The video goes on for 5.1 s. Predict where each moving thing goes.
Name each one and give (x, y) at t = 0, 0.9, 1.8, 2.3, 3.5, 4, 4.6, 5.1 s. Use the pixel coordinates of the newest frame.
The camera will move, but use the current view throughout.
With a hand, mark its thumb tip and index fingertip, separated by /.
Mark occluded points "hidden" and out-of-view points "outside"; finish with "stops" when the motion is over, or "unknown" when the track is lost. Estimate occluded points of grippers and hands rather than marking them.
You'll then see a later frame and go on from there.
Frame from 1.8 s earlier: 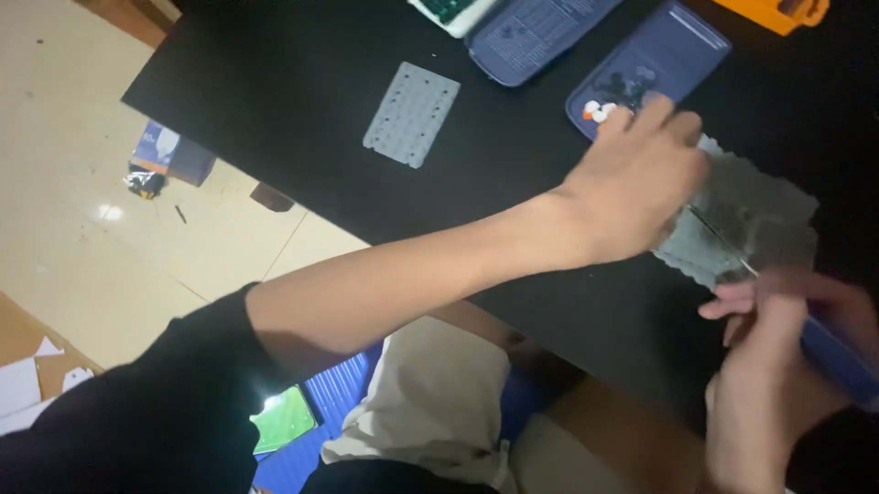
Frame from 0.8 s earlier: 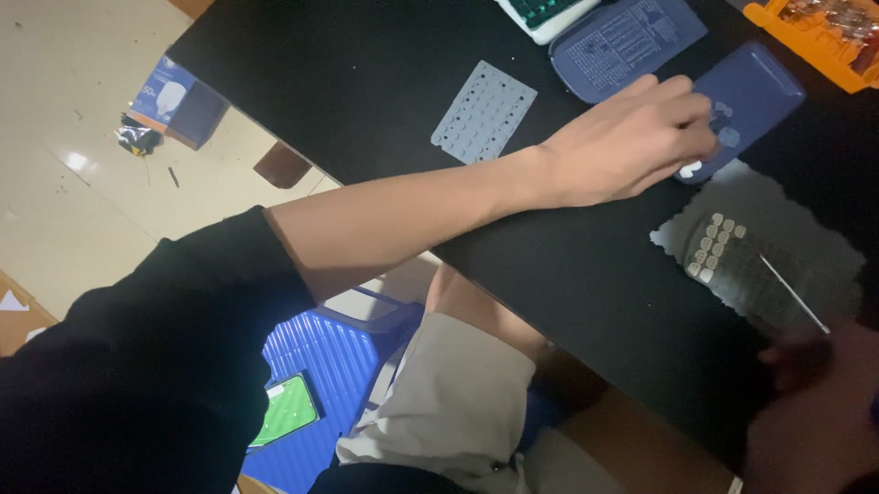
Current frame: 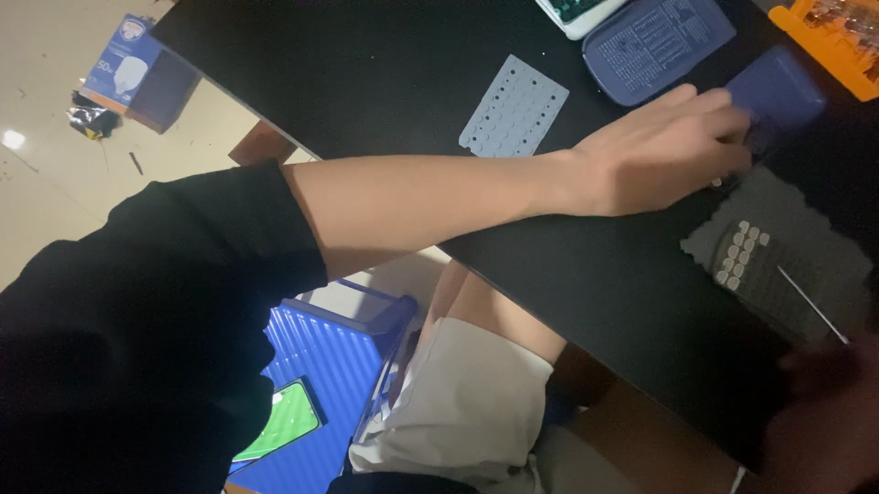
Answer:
blue-handled screwdriver: (846, 340) (845, 341) (852, 376) (815, 353) (831, 347) (836, 344) (834, 345) (856, 360)
white calculator key: (764, 239) (764, 239) (764, 239) (764, 239) (771, 234) (772, 234) (757, 235) (759, 151)
left hand: (725, 160)/(727, 169) (735, 163)/(728, 171) (756, 231)/(768, 215) (763, 234)/(764, 231) (760, 236)/(772, 230) (761, 237)/(778, 231) (731, 222)/(761, 217) (744, 170)/(738, 153)
right hand: (818, 374)/(816, 352) (829, 371)/(811, 349) (830, 321)/(812, 324) (800, 315)/(793, 308) (820, 304)/(804, 299) (823, 303)/(811, 292) (817, 302)/(799, 293) (835, 317)/(822, 306)

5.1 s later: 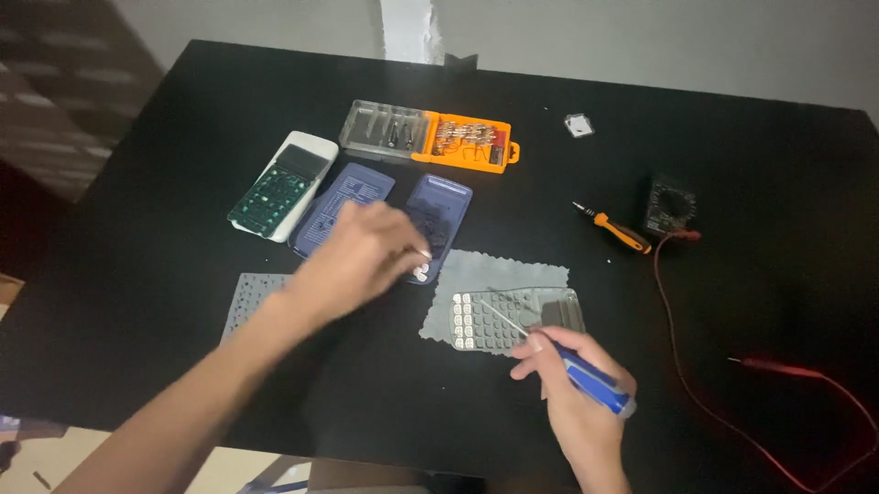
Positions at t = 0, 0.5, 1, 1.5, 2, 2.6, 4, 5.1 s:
blue-handled screwdriver: (566, 357) (564, 363) (537, 357) (555, 355) (548, 357) (558, 353) (582, 357) (585, 366)
left hand: (425, 269)/(418, 260) (402, 254)/(405, 239) (458, 305)/(469, 293) (465, 303)/(472, 296) (464, 302)/(471, 300) (464, 306)/(473, 294) (465, 294)/(479, 280) (449, 261)/(457, 278)
right hand: (531, 336)/(531, 328) (530, 343)/(531, 328) (506, 350)/(505, 333) (524, 330)/(521, 325) (518, 335)/(513, 329) (524, 332)/(520, 332) (546, 336)/(531, 347) (549, 334)/(546, 342)

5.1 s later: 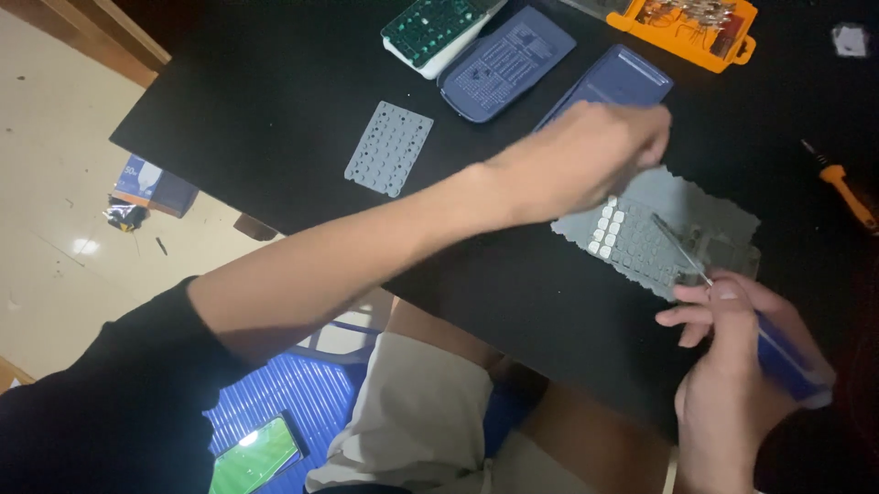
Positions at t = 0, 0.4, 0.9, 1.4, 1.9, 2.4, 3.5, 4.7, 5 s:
blue-handled screwdriver: (753, 327) (741, 326) (738, 327) (701, 307) (719, 313) (729, 318) (687, 317) (706, 320) (713, 324)
left hand: (627, 152)/(635, 173) (534, 69)/(533, 74) (593, 147)/(599, 135) (619, 215)/(622, 212) (612, 218)/(618, 207) (606, 213)/(613, 214) (609, 220)/(621, 215) (606, 230)/(613, 222) (606, 229)/(616, 226)
right hand: (721, 276)/(706, 285) (716, 285)/(707, 273) (715, 273)/(705, 268) (673, 273)/(671, 262) (696, 269)/(694, 263) (707, 271)/(694, 264) (648, 294)/(649, 279) (673, 277)/(664, 269) (683, 278)/(671, 270)

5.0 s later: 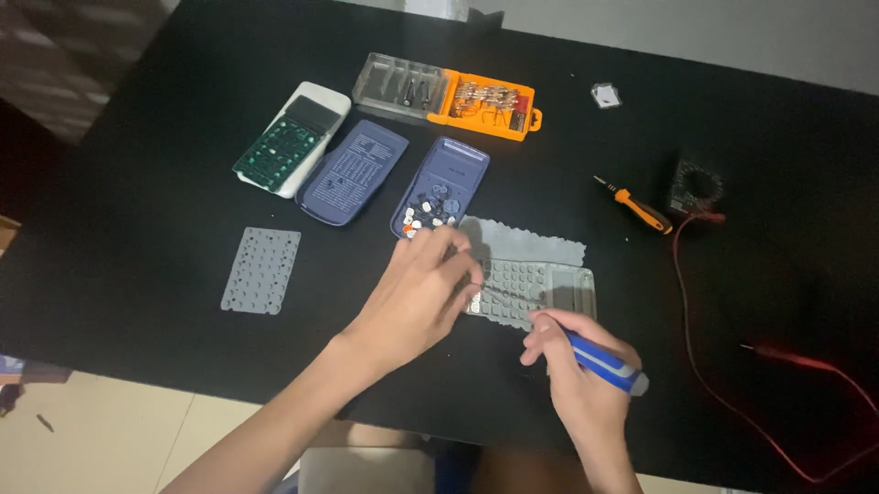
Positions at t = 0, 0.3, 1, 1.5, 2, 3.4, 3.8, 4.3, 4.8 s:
blue-handled screwdriver: (574, 344) (579, 342) (570, 346) (574, 349) (584, 347) (601, 349) stops
left hand: (472, 289)/(477, 285) (433, 209)/(437, 207) (471, 315)/(481, 292) (477, 313)/(477, 301) (430, 188)/(433, 187) (475, 318)/(471, 320) (475, 320)/(475, 322) (469, 317)/(470, 320) (412, 202)/(416, 208)
right hand: (540, 314)/(533, 308) (546, 313)/(540, 306) (534, 318)/(533, 310) (538, 320)/(530, 317) (547, 318)/(536, 314) (567, 325)/(559, 339) (575, 324)/(574, 338) (573, 324)/(568, 333) (578, 322)/(574, 335)

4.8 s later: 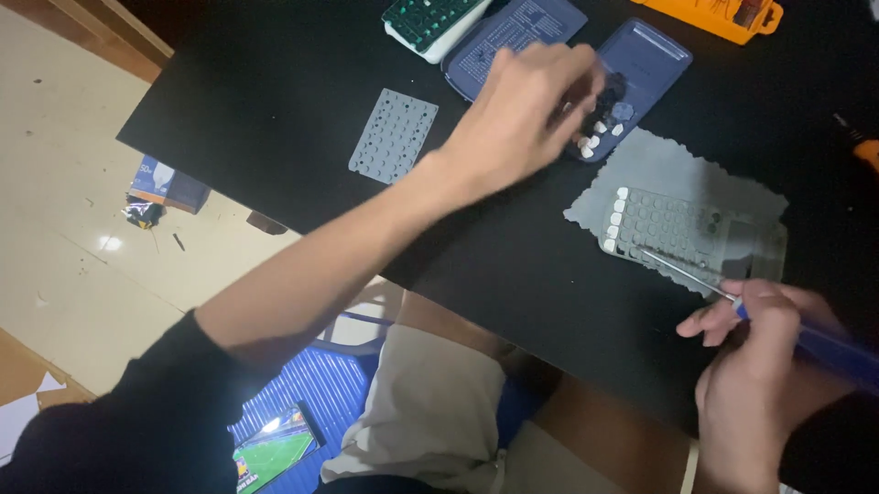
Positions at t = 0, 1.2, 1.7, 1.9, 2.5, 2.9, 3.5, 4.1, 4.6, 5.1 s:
blue-handled screwdriver: (780, 328) (789, 341) (767, 342) (763, 349) (748, 309) (759, 332) (739, 333) (741, 322) (732, 323) (763, 328)
white calculator key: (610, 246) (610, 246) (610, 246) hidden hidden hidden hidden (614, 231) stops
left hand: (589, 90)/(595, 97) (596, 256)/(618, 220) (619, 282)/(644, 230) (613, 257)/(621, 246) (604, 241)/(607, 244) (605, 248)/(619, 228) (606, 243)/(617, 230) (612, 233)/(623, 230) (612, 235)/(621, 225) (607, 225)/(612, 221)
right hand: (754, 290)/(741, 304) (741, 290)/(740, 287) (703, 307)/(704, 297) (701, 302)/(694, 293) (704, 293)/(692, 280) (720, 283)/(712, 300) (700, 290)/(694, 297) (696, 272)/(710, 280) (689, 275)/(702, 279) (722, 280)/(733, 293)

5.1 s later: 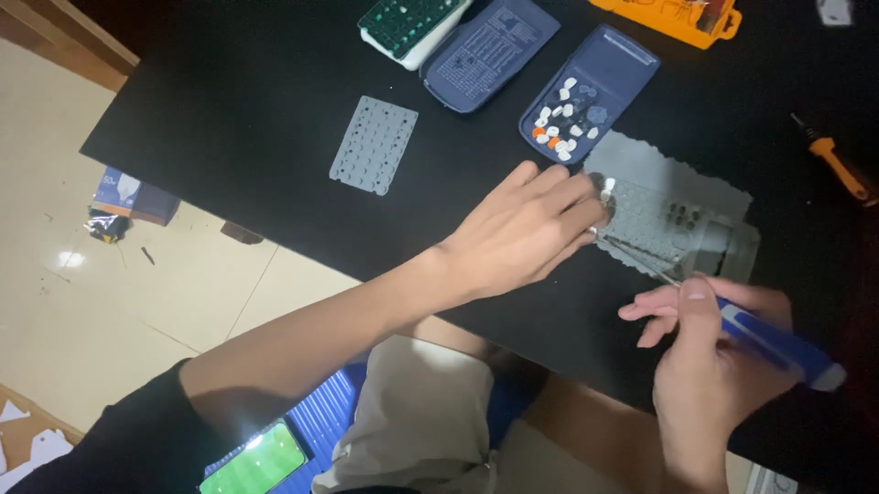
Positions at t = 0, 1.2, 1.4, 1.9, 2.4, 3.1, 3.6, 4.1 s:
blue-handled screwdriver: (732, 318) (701, 300) (698, 299) (695, 298) (703, 301) (737, 308) (706, 290) (696, 283)
left hand: (584, 226)/(589, 222) (589, 210)/(603, 202) (588, 214)/(602, 210) (586, 220)/(603, 208) (593, 227)/(600, 216) (601, 105)/(613, 97) (596, 205)/(607, 191) (592, 208)/(605, 197)
right hand: (694, 275)/(704, 287) (659, 275)/(669, 260) (661, 273)/(667, 258) (654, 271)/(663, 257) (662, 272)/(664, 260) (703, 267)/(688, 268) (670, 250)/(674, 253) (657, 247)/(660, 251)

